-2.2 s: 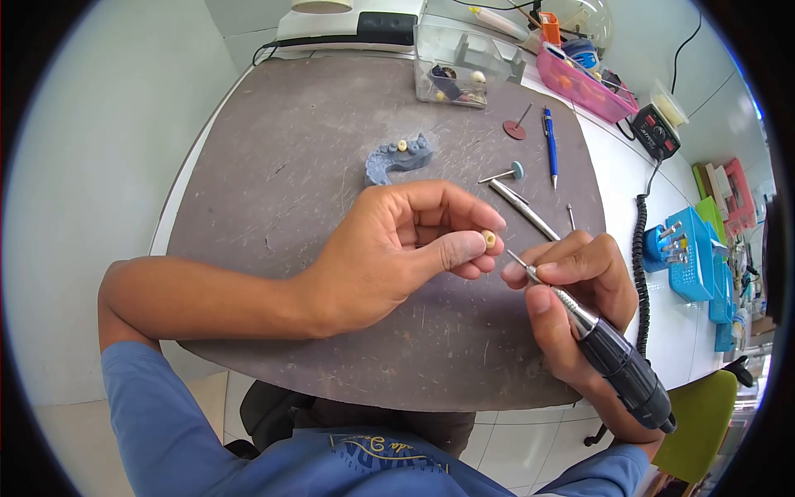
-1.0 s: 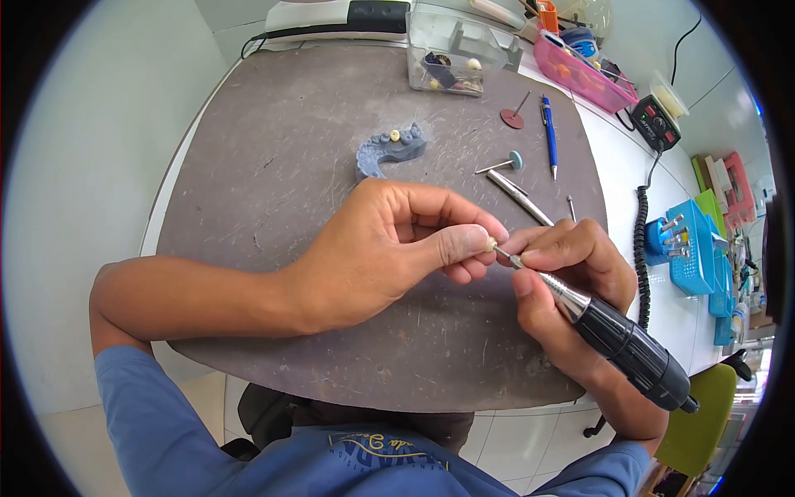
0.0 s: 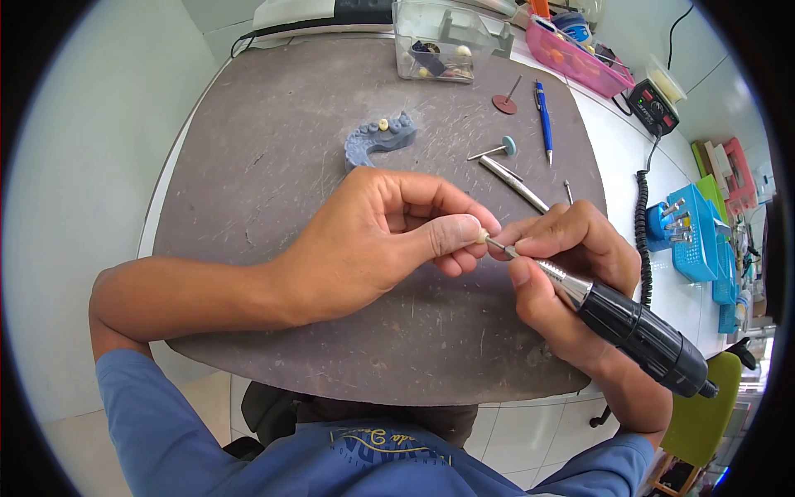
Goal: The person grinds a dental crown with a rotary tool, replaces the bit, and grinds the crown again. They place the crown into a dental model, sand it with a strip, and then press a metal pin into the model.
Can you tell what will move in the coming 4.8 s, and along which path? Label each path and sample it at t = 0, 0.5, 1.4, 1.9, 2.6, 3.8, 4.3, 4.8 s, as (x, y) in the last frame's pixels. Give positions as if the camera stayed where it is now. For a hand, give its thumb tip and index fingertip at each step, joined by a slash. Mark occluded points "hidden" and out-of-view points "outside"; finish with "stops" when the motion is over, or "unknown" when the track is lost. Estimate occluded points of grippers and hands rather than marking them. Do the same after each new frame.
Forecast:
black and silver rotary handpiece: (619, 322) (623, 321) (623, 344) (623, 349) (620, 335) (622, 315) (626, 313) (626, 306)
left hand: (479, 223)/(490, 228) (479, 221)/(490, 228) (474, 207)/(488, 201) (473, 223)/(484, 206) (475, 227)/(483, 220) (477, 226)/(486, 226) (479, 225)/(489, 229) (481, 228)/(490, 231)
right hand: (511, 273)/(524, 246) (517, 272)/(533, 247) (527, 279)/(546, 255) (526, 291)/(544, 267) (517, 272)/(536, 253) (518, 264)/(530, 248) stops

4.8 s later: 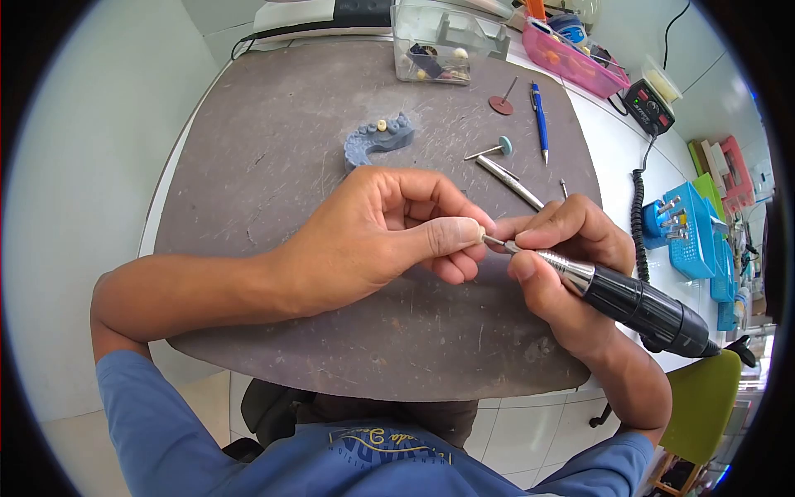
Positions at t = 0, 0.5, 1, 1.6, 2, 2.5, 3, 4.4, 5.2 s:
black and silver rotary handpiece: (621, 297) (622, 294) (622, 297) (625, 284) (651, 151) (582, 156) (590, 156) stops
ivory dental crown: (481, 232) (483, 242) (482, 235) (482, 243) (473, 256) (464, 270) hidden hidden (531, 216)
blue-gray dental arch model: (368, 140) (368, 140) (368, 140) (368, 140) (368, 140) (368, 140) (370, 145) (446, 178) (448, 185)
left hand: (477, 223)/(487, 227) (479, 232)/(486, 238) (478, 224)/(486, 234) (480, 238)/(485, 241) (450, 283)/(470, 277) (352, 125)/(402, 74) (358, 183)/(410, 94) (478, 226)/(471, 107) (485, 236)/(477, 115)
right hand: (513, 257)/(531, 244) (512, 263)/(525, 247) (517, 256)/(532, 245) (521, 249)/(524, 243) (619, 160)/(614, 166) (574, 174)/(599, 161) (487, 263)/(490, 248) (545, 251)/(544, 240) (544, 220)/(531, 197)

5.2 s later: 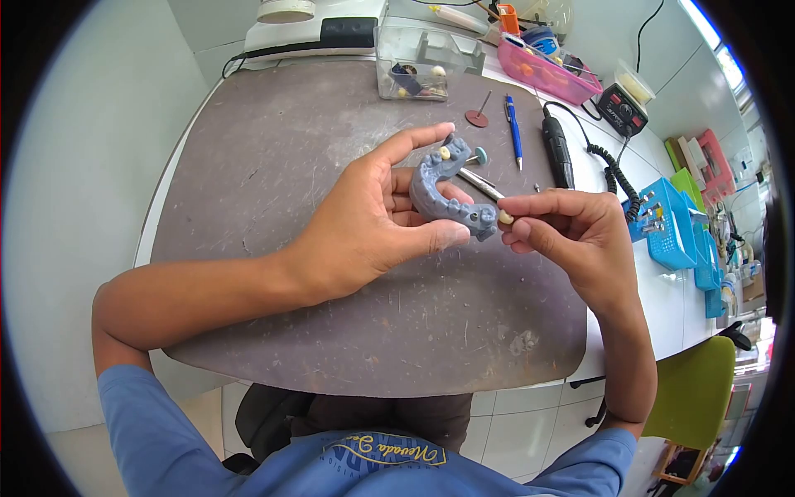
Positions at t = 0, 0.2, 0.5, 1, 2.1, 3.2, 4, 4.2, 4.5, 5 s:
ivory dental crown: (506, 217) (514, 214) (507, 221) (497, 233) (493, 235) (496, 246) (494, 218) (494, 220) (491, 228) (473, 242)
blue-gray dental arch model: (429, 194) (432, 197) (441, 208) (456, 213) (458, 213) (464, 219) (462, 201) (461, 204) (456, 208) (434, 214)
left hand: (463, 236)/(453, 129) (466, 242)/(456, 132) (472, 250)/(466, 140) (474, 250)/(477, 163) (475, 251)/(478, 167) (472, 259)/(479, 172) (472, 225)/(464, 157) (470, 225)/(463, 161) (465, 231)/(460, 166) (437, 230)/(443, 189)
right hand: (517, 220)/(505, 200) (520, 215)/(510, 198) (513, 222)/(505, 204) (506, 235)/(492, 216) (513, 214)/(513, 213) (503, 245)/(509, 245) (486, 264)/(512, 196) (485, 265)/(507, 209) (483, 260)/(501, 215) (483, 250)/(487, 197)

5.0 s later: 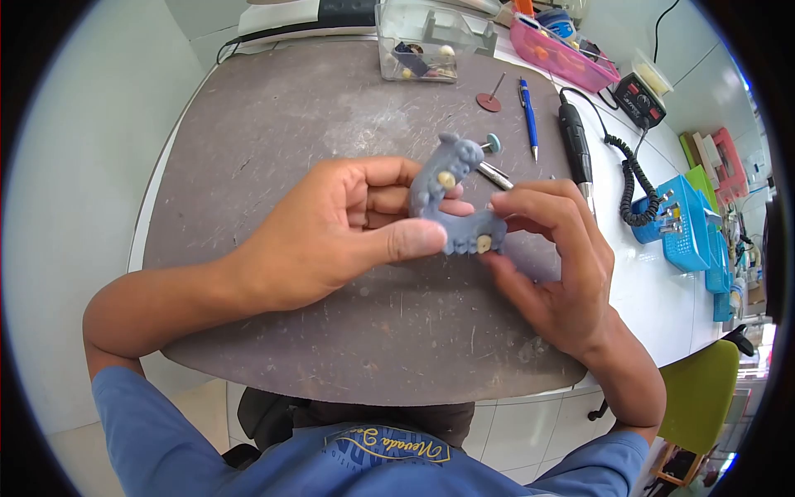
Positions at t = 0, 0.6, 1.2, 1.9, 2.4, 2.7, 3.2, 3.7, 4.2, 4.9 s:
ivory dental crown: (484, 242) (444, 258) (447, 270) (393, 247) (395, 234) (388, 245) (396, 232) (404, 220) hidden hidden
blue-gray dental arch model: (441, 211) (454, 235) (456, 249) (438, 230) (435, 227) (429, 236) (446, 230) (446, 229) (449, 227) (452, 227)
left hand: (444, 232)/(451, 182) (425, 265)/(445, 214) (421, 264)/(441, 219) (438, 195)/(434, 183) (435, 203)/(442, 191) (410, 210)/(402, 198) (387, 224)/(396, 203) (388, 224)/(399, 204) (395, 210)/(395, 197) (395, 219)/(398, 209)
right hand: (495, 251)/(502, 193) (483, 264)/(484, 215) (481, 264)/(483, 217) (456, 270)/(468, 152) (445, 316)/(455, 184) (439, 338)/(454, 199) (441, 341)/(469, 203) (439, 336)/(469, 201) (444, 330)/(474, 203) (447, 331)/(476, 204)

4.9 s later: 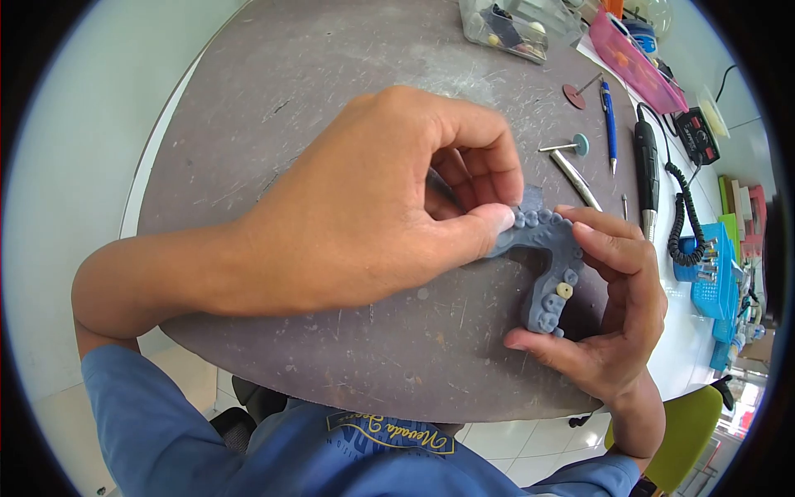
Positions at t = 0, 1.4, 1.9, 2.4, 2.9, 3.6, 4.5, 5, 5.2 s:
ivory dental crown: hidden hidden (505, 210) (507, 205) (507, 200) (506, 192) hidden hidden hidden
blue-gray dental arch model: (542, 237) (549, 236) (549, 228) stops
left hand: (488, 217)/(491, 203) (493, 206)/(489, 201) (503, 201)/(480, 201) (518, 201)/(481, 196) (507, 204)/(475, 197) (509, 183)/(482, 191) (507, 200)/(477, 196) stops
right hand: (506, 350)/(579, 221) (510, 336)/(583, 215) (513, 329)/(582, 199) (531, 306)/(571, 191) (523, 315)/(578, 188) (523, 315)/(581, 189) (519, 322)/(580, 193) unknown

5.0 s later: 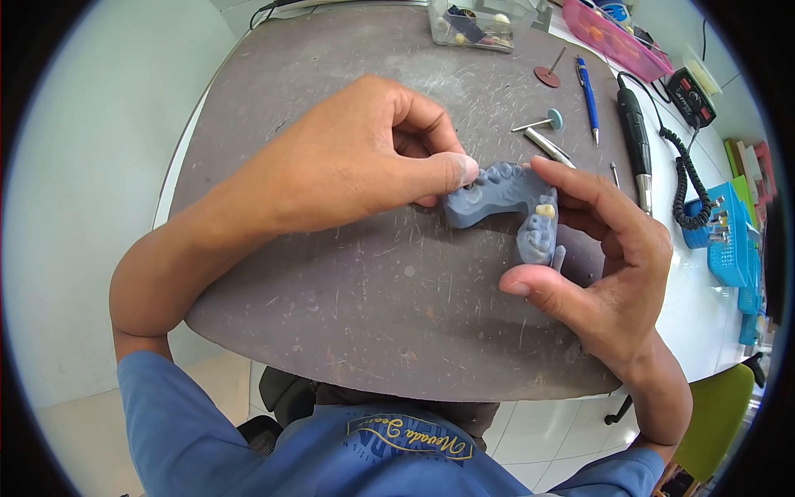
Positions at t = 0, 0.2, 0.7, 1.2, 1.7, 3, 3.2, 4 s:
ivory dental crown: hidden hidden (468, 185) (478, 182) (488, 179) (465, 172) (462, 176) (496, 185)
blue-gray dental arch model: (512, 193) (511, 193) (512, 194) (523, 188) (535, 182) (440, 130) (433, 139) (482, 187)
small dark blue-gray strip: hidden hidden hidden hidden hidden (513, 199) (555, 201) (593, 195)
left hand: (469, 173)/(445, 179) (467, 178)/(444, 180) (471, 169)/(450, 174) (468, 184)/(444, 182) (492, 151)/(506, 159) (467, 174)/(464, 94) (446, 186)/(433, 92) (472, 214)/(488, 165)

